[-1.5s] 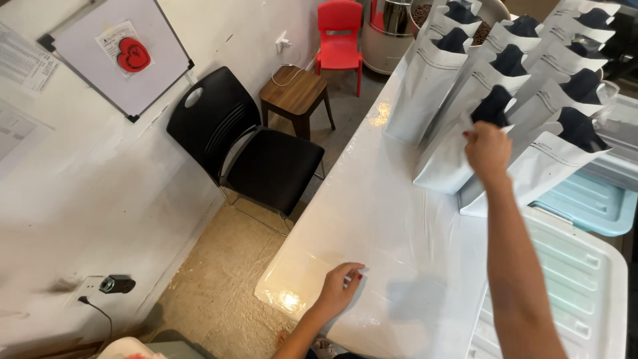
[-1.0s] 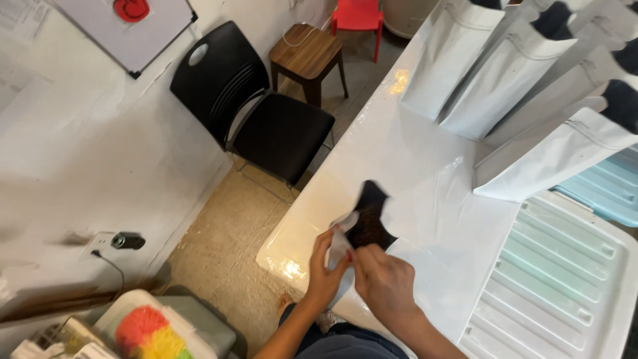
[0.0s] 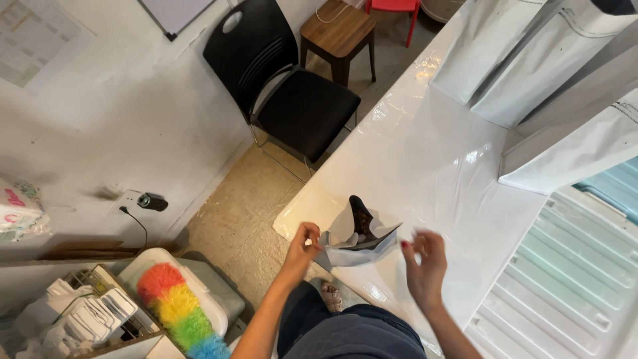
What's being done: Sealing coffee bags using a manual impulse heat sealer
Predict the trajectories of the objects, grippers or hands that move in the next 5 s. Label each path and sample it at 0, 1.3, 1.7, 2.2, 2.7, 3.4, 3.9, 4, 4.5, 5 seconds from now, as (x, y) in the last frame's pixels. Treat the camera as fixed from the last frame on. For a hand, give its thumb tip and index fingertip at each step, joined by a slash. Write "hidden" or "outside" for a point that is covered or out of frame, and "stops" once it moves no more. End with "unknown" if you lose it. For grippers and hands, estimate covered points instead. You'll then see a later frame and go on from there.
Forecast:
white coffee bag: (359, 239) (391, 244) (393, 245) (388, 241) (377, 236) (382, 236) (351, 226) (348, 225) (259, 264) outside
left hand: (321, 248)/(319, 235) (359, 240)/(355, 249) (386, 248)/(386, 226) (372, 237)/(376, 234) (366, 207)/(371, 193) (358, 218)/(352, 224) (350, 246)/(351, 226) (341, 250)/(349, 232) (239, 251)/(244, 243) outside
right hand: (404, 242)/(416, 233) (427, 263)/(420, 244) (396, 245)/(396, 227) (398, 237)/(409, 244) (396, 240)/(404, 256) (407, 236)/(419, 254) (364, 267)/(362, 237) (372, 238)/(400, 192) (276, 234)/(264, 244) outside

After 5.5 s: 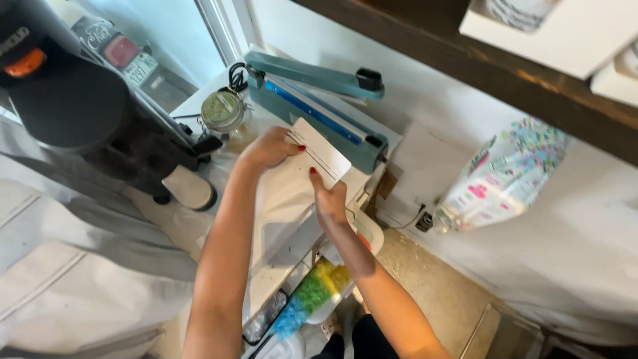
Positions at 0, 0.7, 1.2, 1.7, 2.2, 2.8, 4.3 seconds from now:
white coffee bag: (294, 184) (304, 158) (305, 167) (304, 163) (305, 164) (294, 165) (287, 140)
left hand: (308, 150)/(305, 146) (319, 124)/(315, 125) (313, 126)/(309, 127) (312, 122)/(307, 123) (315, 119)/(308, 119) (314, 123)/(311, 122) (309, 155)/(284, 122)
right hand: (311, 172)/(314, 172) (333, 121)/(324, 130) (340, 157)/(340, 164) (360, 51)/(355, 50) (333, 95)/(332, 85) (335, 125)/(341, 103) (303, 167)/(310, 155)

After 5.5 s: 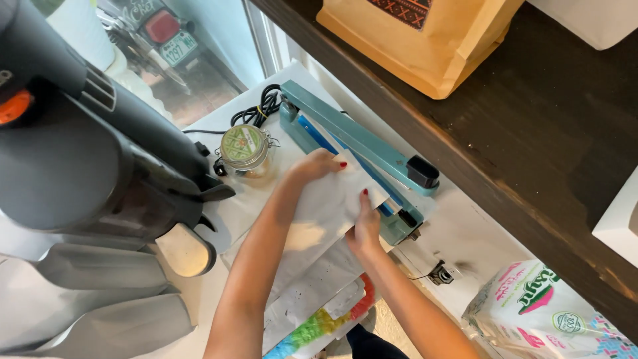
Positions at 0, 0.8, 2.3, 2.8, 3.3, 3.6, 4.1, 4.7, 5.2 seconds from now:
white coffee bag: (321, 214) (323, 220) (323, 222) (325, 276) outside (224, 347) outside outside outside
teal impulse heat sealer: (354, 155) (349, 153) (343, 150) (352, 168) stops
left hand: (348, 166)/(342, 171) (348, 170)/(343, 177) (347, 186)/(340, 178) (335, 247)/(333, 238) outside/(244, 316) (206, 328)/(215, 352) outside outside outside
right hand: (362, 186)/(352, 191) (385, 132)/(381, 136) (372, 185)/(375, 152) (397, 211)/(384, 180) (258, 323)/(274, 310) (219, 313)/(229, 323) outside outside (166, 321)/(164, 298)

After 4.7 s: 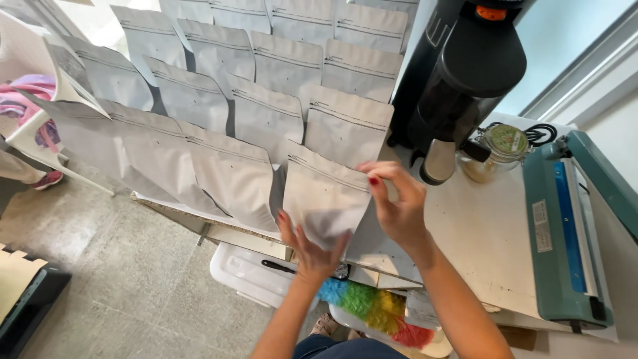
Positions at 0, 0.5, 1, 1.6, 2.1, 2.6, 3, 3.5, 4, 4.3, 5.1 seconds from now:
white coffee bag: (324, 197) (324, 194) (325, 200) (306, 204) hidden hidden hidden hidden hidden hidden hidden
left hand: (344, 230)/(293, 216) (355, 240)/(296, 225) (353, 252)/(300, 230) (384, 304)/(382, 305) outside outside outside outside outside outside outside
right hand: (368, 180)/(366, 172) (384, 182)/(378, 172) (378, 197)/(372, 188) (395, 284)/(406, 271) outside outside outside outside outside outside outside

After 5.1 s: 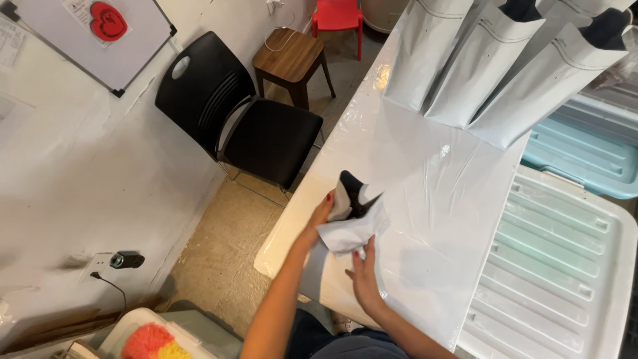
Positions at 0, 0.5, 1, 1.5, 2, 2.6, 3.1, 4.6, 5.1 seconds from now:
white coffee bag: (351, 217) (369, 231) (376, 230) (371, 233) (359, 157) (353, 120) (358, 124) stops
white coffee bag: (478, 68) (478, 68) (478, 68) (478, 68) (478, 68) (459, 108) (415, 198) (419, 231) (417, 237)
left hand: (327, 194)/(340, 184) (342, 241)/(340, 228) (350, 226)/(341, 225) (366, 220)/(359, 223) (360, 126)/(358, 136) (377, 89)/(371, 111) (398, 221)/(393, 207) (396, 224)/(396, 217) (385, 221)/(383, 225)
right hand: (358, 254)/(373, 236) (400, 245)/(396, 245) (404, 229)/(405, 228) (386, 215)/(385, 212) (475, 67)/(493, 44) (463, 113)/(466, 121) (457, 218)/(476, 188) (431, 258)/(440, 250) (450, 240)/(445, 238)

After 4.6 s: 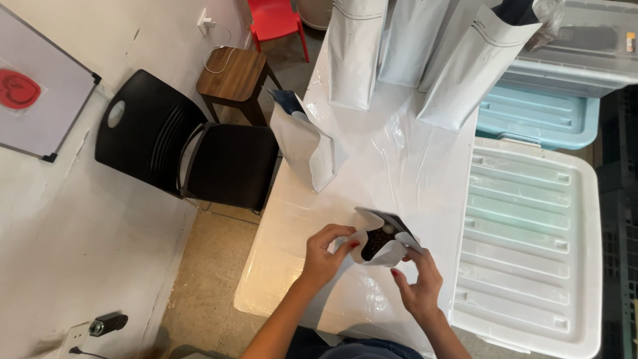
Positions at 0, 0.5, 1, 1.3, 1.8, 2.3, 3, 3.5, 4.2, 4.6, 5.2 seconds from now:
white coffee bag: (384, 239) (382, 246) (379, 241) (380, 243) (360, 245) (362, 245) (301, 214) (283, 184) (283, 174) stops
white coffee bag: (356, 53) (356, 53) (356, 53) (356, 53) (356, 53) (356, 53) (356, 53) (356, 53) (356, 53) (373, 81) (413, 235)
left hand: (356, 241)/(355, 234) (346, 238)/(344, 244) (372, 230)/(370, 232) (366, 252)/(363, 236) (343, 270)/(326, 253) (333, 254)/(330, 259) (303, 193)/(288, 195) (324, 212)/(258, 198) (328, 209)/(272, 204) (326, 225)/(309, 213) (379, 254)/(372, 245)
right hand: (400, 264)/(407, 254) (415, 241)/(409, 240) (383, 228)/(395, 233) (396, 236)/(430, 213) (422, 229)/(417, 223) (395, 251)/(392, 255) (313, 197)/(314, 201) (302, 134)/(327, 108) (352, 25)/outside (387, 89)/(379, 90) (431, 276)/(445, 251)

